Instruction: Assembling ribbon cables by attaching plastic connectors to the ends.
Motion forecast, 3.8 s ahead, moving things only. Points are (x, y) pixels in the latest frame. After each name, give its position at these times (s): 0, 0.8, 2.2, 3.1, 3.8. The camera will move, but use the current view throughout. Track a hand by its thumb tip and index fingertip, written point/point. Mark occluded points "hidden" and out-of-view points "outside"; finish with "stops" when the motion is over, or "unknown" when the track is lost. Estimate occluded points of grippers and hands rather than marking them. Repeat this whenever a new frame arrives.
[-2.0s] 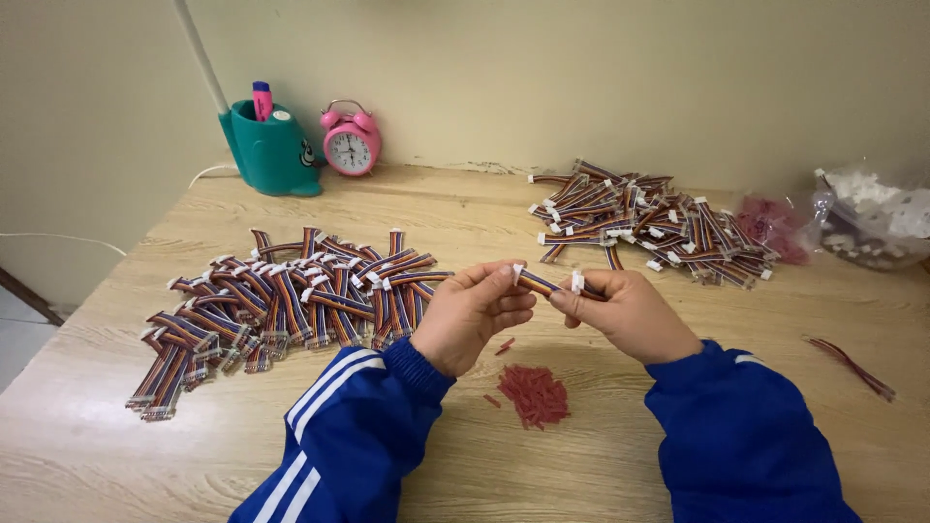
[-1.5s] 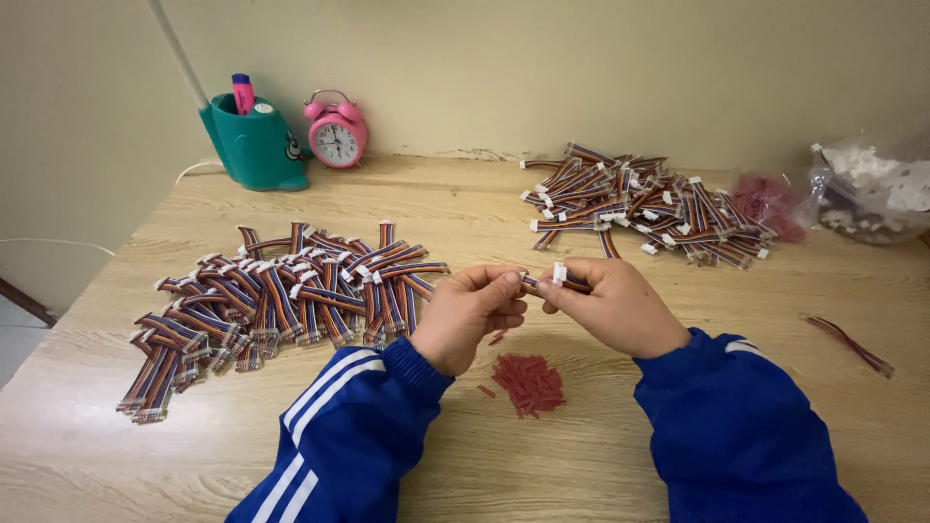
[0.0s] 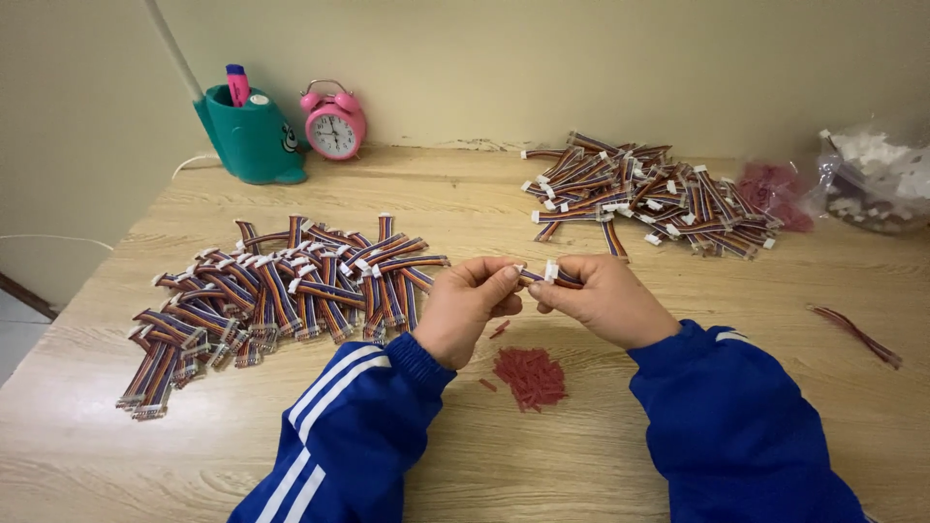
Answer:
multicolored ribbon cable with white connector: (533, 276) (534, 278) (518, 256) (518, 263) (525, 267)
multicolored ribbon cable with white connector: (568, 280) (563, 277) (488, 376) (571, 254) (572, 268)
left hand: (516, 271)/(521, 265) (519, 272)/(520, 271) (473, 249)/(476, 246) (486, 259)/(490, 254) (497, 260)/(502, 257)
right hand: (535, 289)/(539, 301) (532, 287)/(541, 299) (485, 389)/(498, 379) (543, 255)/(541, 258) (533, 286)/(534, 255)

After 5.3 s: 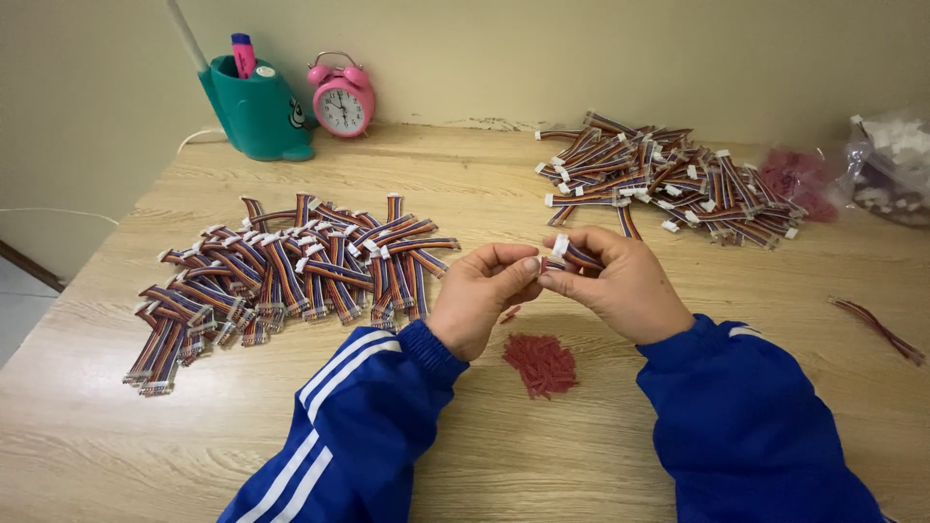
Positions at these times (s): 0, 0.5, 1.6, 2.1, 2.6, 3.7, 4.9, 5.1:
multicolored ribbon cable with white connector: (581, 259) (579, 269) (588, 269) (579, 276) (580, 279) (577, 280) (589, 271) (587, 278)
left hand: (535, 265)/(532, 255) (533, 264)/(532, 255) (519, 258)/(523, 249) (529, 265)/(533, 255) (533, 274)/(538, 262) (518, 254)/(522, 247) (533, 263)/(537, 254) (538, 269)/(542, 260)
right hand: (538, 276)/(545, 248) (537, 276)/(550, 269) (564, 264)/(565, 266) (558, 267)/(565, 278) (557, 271)/(561, 283) (561, 273)/(566, 283) (577, 267)/(571, 274) (570, 269)/(567, 276)

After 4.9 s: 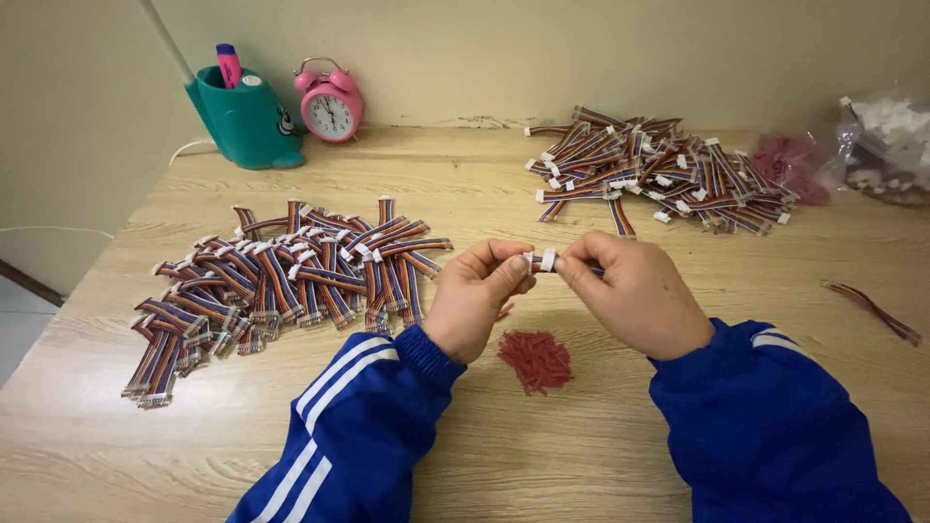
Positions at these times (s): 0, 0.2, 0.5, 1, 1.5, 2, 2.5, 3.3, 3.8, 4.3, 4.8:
multicolored ribbon cable with white connector: (536, 261) (536, 269) (502, 235) (444, 218) hidden hidden hidden hidden hidden hidden hidden
multicolored ribbon cable with white connector: (581, 267) (579, 274) (628, 220) (680, 219) (649, 243) (694, 224) (680, 201) (625, 229) (619, 234) (609, 237) (531, 304)
multicolored ribbon cable with white connector: (618, 215) (618, 215) (618, 215) (618, 215) (618, 215) (656, 221) (601, 212) (550, 248) (551, 255) (549, 259) (508, 218)
left hand: (525, 261)/(529, 252) (531, 267)/(535, 258) (462, 226)/(464, 214) (396, 205)/(402, 195) (360, 212)/(361, 204) (413, 214)/(411, 190) (499, 240)/(503, 227) (502, 248)/(506, 235) (509, 253)/(514, 255) (510, 258)/(510, 256) (467, 227)/(470, 229)
right hand: (569, 263)/(564, 271) (562, 266)/(560, 273) (637, 205)/(625, 201) (655, 226)/(660, 236) (622, 244)/(647, 251) (665, 232)/(677, 240) (653, 203)/(653, 215) (594, 244)/(599, 229) (589, 236)/(589, 243) (589, 242)/(587, 245) (528, 307)/(514, 307)

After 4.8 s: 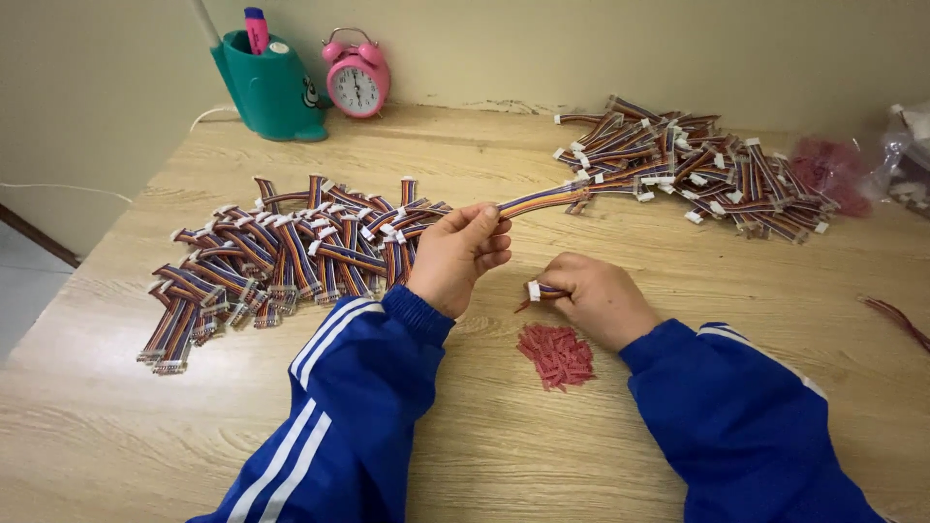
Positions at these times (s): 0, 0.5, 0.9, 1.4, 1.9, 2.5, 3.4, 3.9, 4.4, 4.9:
multicolored ribbon cable with white connector: (551, 292) (544, 302) (565, 303) (580, 295) (623, 247) (579, 279) (606, 265) stops
multicolored ribbon cable with white connector: (541, 200) (550, 223) (555, 228) (559, 231) (563, 246) (558, 260) (565, 257) stops
left hand: (492, 209)/(494, 211) (505, 227)/(507, 229) (509, 231)/(509, 234) (511, 232)/(512, 234) (529, 241)/(531, 241) (555, 264)/(548, 238) (553, 251)/(557, 242) (557, 256)/(557, 242) (557, 254)/(556, 244) (557, 257)/(557, 254)
right hand: (547, 295)/(533, 294) (549, 312)/(549, 294) (562, 308)/(547, 296) (580, 299)/(567, 296) (592, 244)/(587, 249) (564, 284)/(562, 230) (571, 271)/(576, 253) (569, 268)/(572, 233) (568, 270)/(571, 251) (566, 276)/(570, 257)

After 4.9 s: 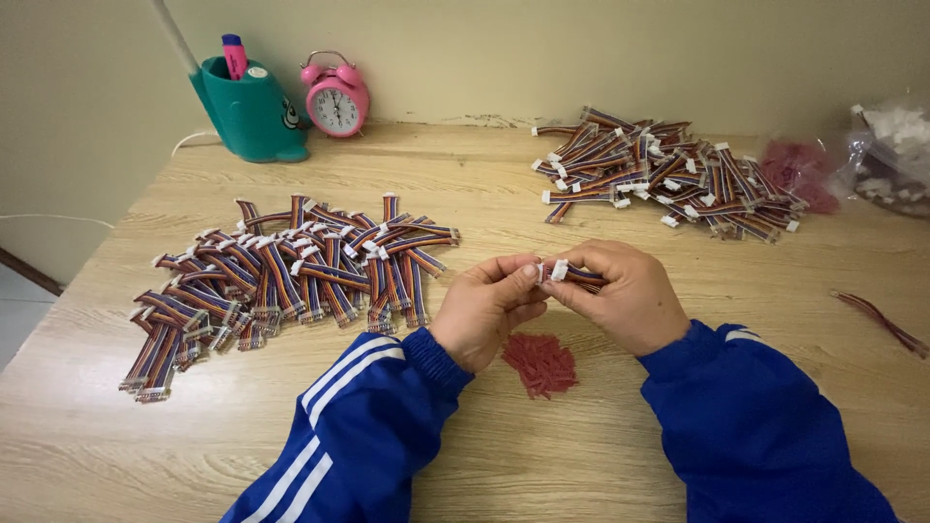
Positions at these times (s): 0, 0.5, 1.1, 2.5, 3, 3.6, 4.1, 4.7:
multicolored ribbon cable with white connector: (583, 276) (579, 278) (579, 259) (562, 286) (564, 287) (573, 283) (639, 243) (624, 253)
multicolored ribbon cable with white connector: (546, 272) (544, 270) (558, 278) (556, 269) (556, 271) (549, 276) (561, 255) (554, 265)
left hand: (537, 267)/(537, 263) (537, 269)/(538, 265) (527, 272)/(530, 267) (530, 269)/(537, 260) (534, 269)/(540, 260) (541, 274)/(546, 264) (508, 252)/(517, 241) (515, 267)/(519, 248)
right hand: (546, 285)/(548, 266) (540, 280)/(543, 262) (573, 258)/(564, 259) (564, 283)/(575, 301) (564, 282)/(564, 300) (571, 275)/(576, 295) (599, 251)/(615, 248) (590, 263)/(597, 261)

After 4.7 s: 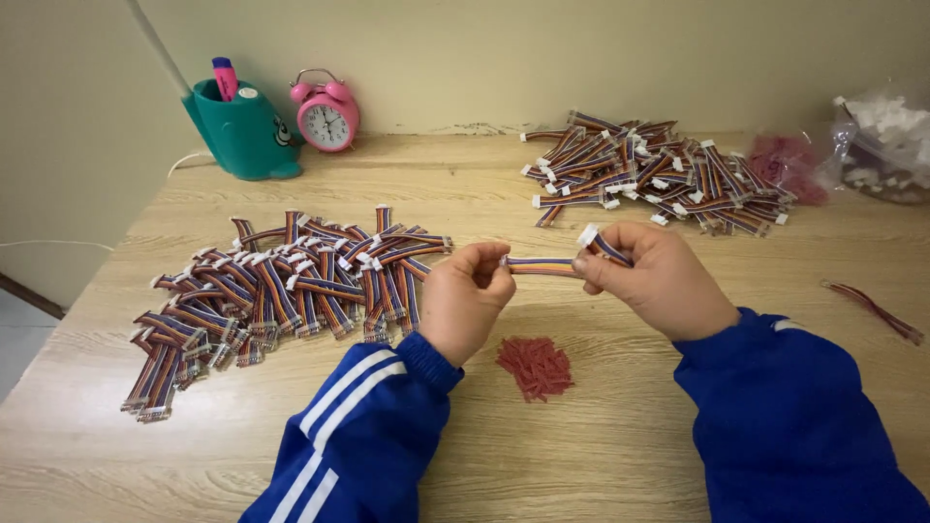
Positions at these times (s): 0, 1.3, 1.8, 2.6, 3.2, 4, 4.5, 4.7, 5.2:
multicolored ribbon cable with white connector: (610, 251) (616, 208) (609, 203) (623, 227) (639, 247) (631, 246) (615, 268) (615, 269) (564, 311)
multicolored ribbon cable with white connector: (571, 200) (571, 200) (586, 192) (579, 209) (566, 249) (566, 257) (560, 255) (561, 257) (534, 237)
left hand: (506, 269)/(509, 251) (453, 239)/(463, 225) (473, 378)/(469, 351) (525, 215)/(513, 205) (530, 253)/(534, 245) (525, 263)/(531, 262) (531, 255)/(533, 251) (532, 255)/(533, 252) (499, 242)/(499, 237)
right hand: (577, 262)/(584, 260) (605, 208)/(599, 201) (617, 206)/(601, 183) (602, 224)/(597, 223) (609, 230)/(601, 248) (604, 234)/(608, 261) (584, 230)/(584, 260) (586, 235)/(582, 257) (537, 329)/(554, 329)

